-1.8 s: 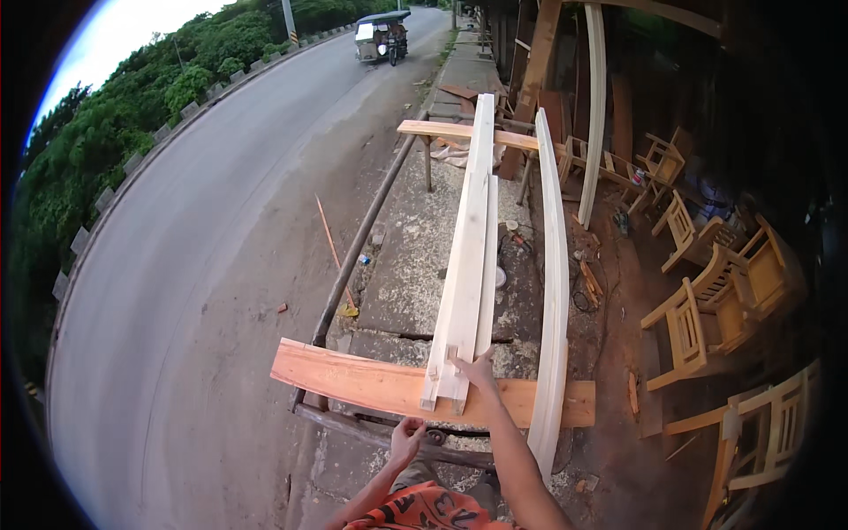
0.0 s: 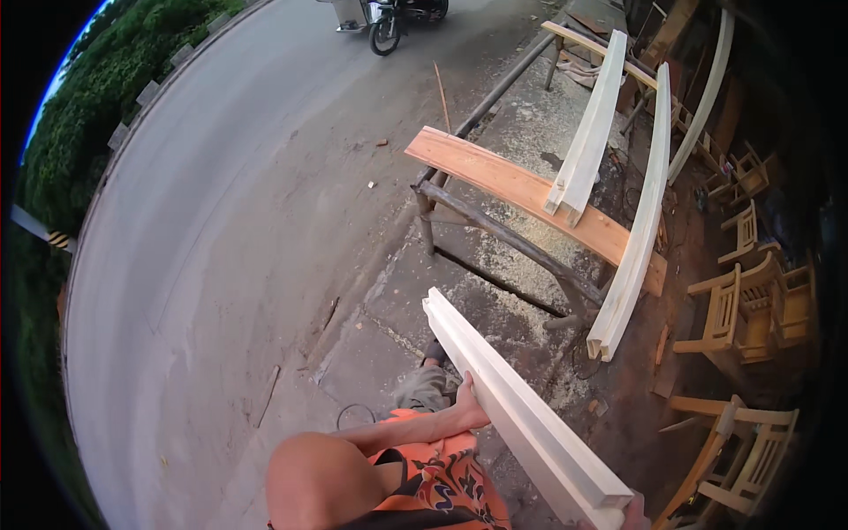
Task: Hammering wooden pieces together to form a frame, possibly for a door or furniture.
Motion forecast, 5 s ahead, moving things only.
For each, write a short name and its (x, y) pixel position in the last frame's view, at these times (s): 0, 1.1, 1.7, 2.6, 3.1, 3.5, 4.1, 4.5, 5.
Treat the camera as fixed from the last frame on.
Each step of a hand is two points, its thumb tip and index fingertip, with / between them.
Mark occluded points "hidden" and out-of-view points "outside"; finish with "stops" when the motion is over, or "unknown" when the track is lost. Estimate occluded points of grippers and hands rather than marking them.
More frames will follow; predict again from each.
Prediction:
short pale wooden beam: (519, 404) (543, 299) stops
long pale wooden beam: (592, 130) (592, 130) (600, 120) (515, 151) (506, 162) (508, 153) (482, 122) stops
left hand: (467, 369)/(499, 376) (429, 247)/(426, 240) (578, 190)/(569, 197) (406, 270)/(404, 275) (412, 280)/(404, 295) (418, 290)/(419, 296) (397, 268)/(397, 273) (402, 246)/(393, 240) (423, 227)/(423, 198)
right hand: (588, 525)/(624, 492) (579, 293)/(575, 277) (589, 206)/(597, 217) (426, 279)/(435, 288) (434, 302)/(430, 313) (441, 300)/(440, 314) (417, 269)/(422, 284) (434, 252)/(423, 262) (434, 219)/(442, 221)

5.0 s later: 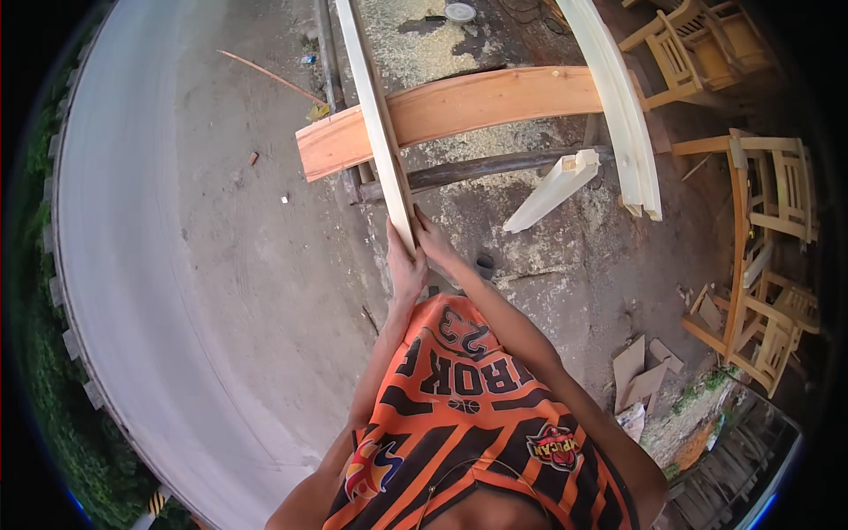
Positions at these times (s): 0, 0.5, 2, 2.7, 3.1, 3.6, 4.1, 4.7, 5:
short pale wooden beam: (553, 189) (553, 189) (553, 189) (553, 189) (553, 189) (545, 195) (542, 242) (453, 298) (416, 383)
long pale wooden beam: (367, 79) (353, 55) outside (337, 38) (331, 42) (371, 117) (419, 192) stops
long pale wooden beam: (607, 66) (607, 66) (650, 29) (621, 100) stops
left hand: (416, 243)/(388, 217) (388, 205)/(361, 177) (632, 173)/(610, 138) (382, 204)/(351, 193) (414, 229)/(399, 217) (416, 291)/(395, 269) (459, 352)/(451, 347) (482, 349)/(474, 315) (377, 469)/(364, 435)
right hand: (410, 219)/(412, 205) (393, 184)/(397, 178) (617, 196)/(625, 183) (575, 148)/(589, 126) (383, 217)/(400, 170) (565, 173)/(580, 142) (564, 261)/(565, 245) (476, 436)/(432, 385) (478, 359)/(467, 325)

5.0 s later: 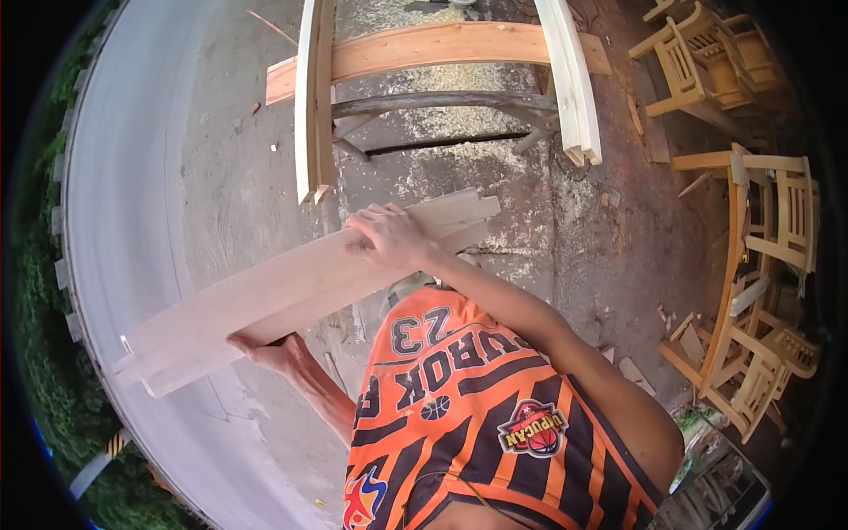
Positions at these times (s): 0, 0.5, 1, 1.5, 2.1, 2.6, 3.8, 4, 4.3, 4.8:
short pale wooden beam: (307, 288) (429, 260) (446, 230) (452, 220) (436, 225) (434, 217) (464, 202) stops
long pale wooden beam: (315, 53) (315, 53) (315, 53) (312, 78) (281, 104) (271, 117) outside outside outside outside
long pale wooden beam: (563, 46) (563, 46) (563, 46) (563, 46) (563, 46) (563, 46) (563, 46) (563, 46) (563, 46) (578, 67)
left hand: (225, 339)/(234, 311) (347, 258)/(353, 254) (379, 253)/(381, 259) (321, 154)/(336, 153) (279, 194)/(288, 203) (273, 216)/(290, 216) (257, 181)/(266, 188) (322, 149)/(313, 144) (452, 189)/(452, 196) (438, 196)/(447, 192)
right hand: (344, 246)/(352, 220) (430, 233)/(450, 236) (470, 202)/(479, 209) (474, 193)/(484, 200) (470, 197)/(479, 206) (481, 197)/(487, 205) (455, 185)/(466, 186) (456, 188)/(467, 190) (461, 191)/(472, 187) (587, 147)/(598, 149)

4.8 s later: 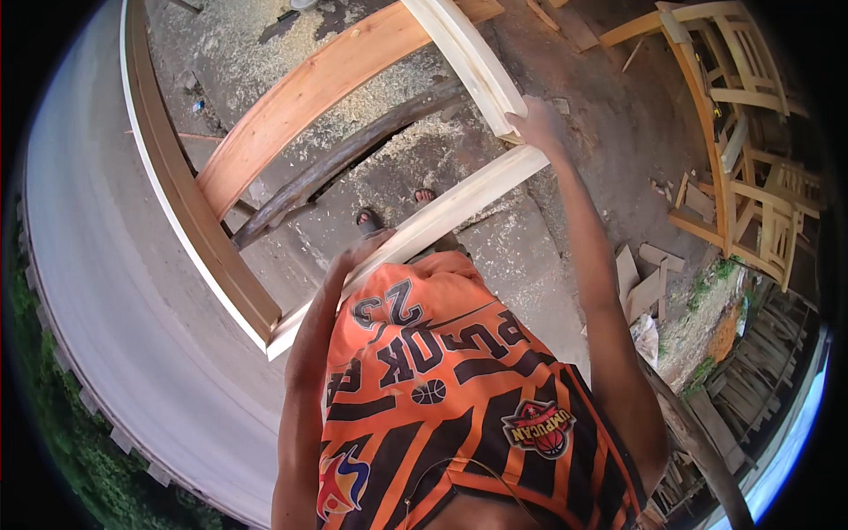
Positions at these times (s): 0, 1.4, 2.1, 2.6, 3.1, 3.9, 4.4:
short pale wooden beam: (411, 236) (408, 225) (398, 228) (396, 227) (374, 216) (393, 219) (411, 206)
long pale wooden beam: (162, 159) (162, 159) (113, 152) (117, 138) (114, 138) (160, 162) (157, 117)
long pale wooden beam: (450, 33) (460, 11) outside outside outside outside (443, 18)
left hand: (388, 240)/(394, 227) (262, 265)/(248, 263) (258, 309)/(255, 315) (262, 311)/(263, 321) (234, 280)/(235, 292) (248, 303)/(245, 305) (246, 307)/(243, 310)
right hand: (506, 115)/(518, 107) (588, 122)/(579, 117) (515, 99)/(533, 95) (516, 104)/(534, 94) (519, 105)/(539, 94) (522, 100)/(537, 97) (569, 132)/(545, 115)

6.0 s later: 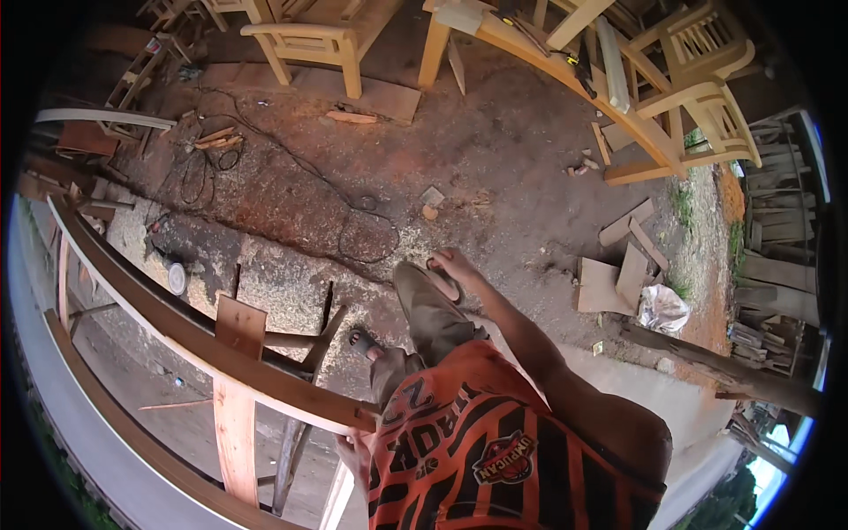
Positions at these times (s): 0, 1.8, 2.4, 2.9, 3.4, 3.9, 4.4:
short pale wooden beam: (338, 497) (352, 491) (354, 471) (353, 460) (354, 450) (361, 448) (345, 496)
long pale wooden beam: (186, 338) (229, 387) (230, 383) (230, 378) (231, 380) (220, 388) (215, 423)
claw hammer with wooden handle: hidden (278, 248) (292, 420) (350, 504) (395, 451) (380, 488) (241, 406)
left hand: (352, 427)/(344, 424) (360, 387)/(374, 429) (345, 401)/(376, 413) (345, 402)/(377, 404) (347, 402)/(372, 403) (364, 402)/(381, 407) (375, 456)/(331, 463)
right hand: (432, 251)/(436, 263) (293, 254)/(290, 245) (283, 414)/(283, 411) (348, 510)/(347, 506) (408, 467)/(404, 465) (364, 488)/(361, 485) (250, 412)/(250, 405)

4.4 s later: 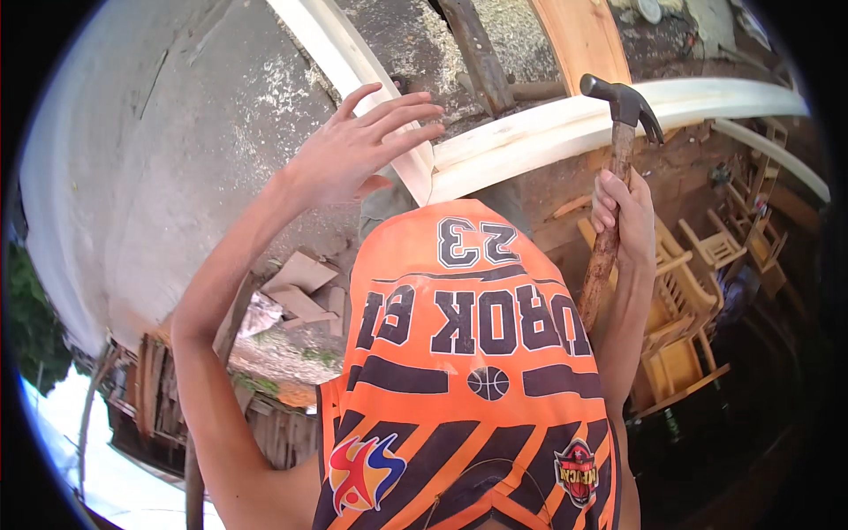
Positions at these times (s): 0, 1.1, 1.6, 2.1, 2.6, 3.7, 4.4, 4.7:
short pale wooden beam: (331, 46) (338, 42) (323, 20) (396, 44) (396, 44) outside outside outside
long pale wooden beam: (649, 106) (524, 139) (538, 151) (498, 163) (490, 158) (655, 109) hidden hidden
claw hammer with wooden handle: (616, 185) (411, 242) (361, 284) (321, 260) (310, 218) (455, 263) outside outside
left hand: (382, 175)/(430, 121) (403, 160)/(457, 192) (401, 147)/(410, 120) (540, 163)/(579, 182) (511, 132)/(544, 169) (369, 121)/(415, 103) unknown
right hand: (601, 171)/(602, 177) (435, 218)/(430, 230) (384, 265)/(380, 273) (358, 235)/(352, 246) (363, 209)/(354, 216) (471, 241)/(456, 245) outside outside

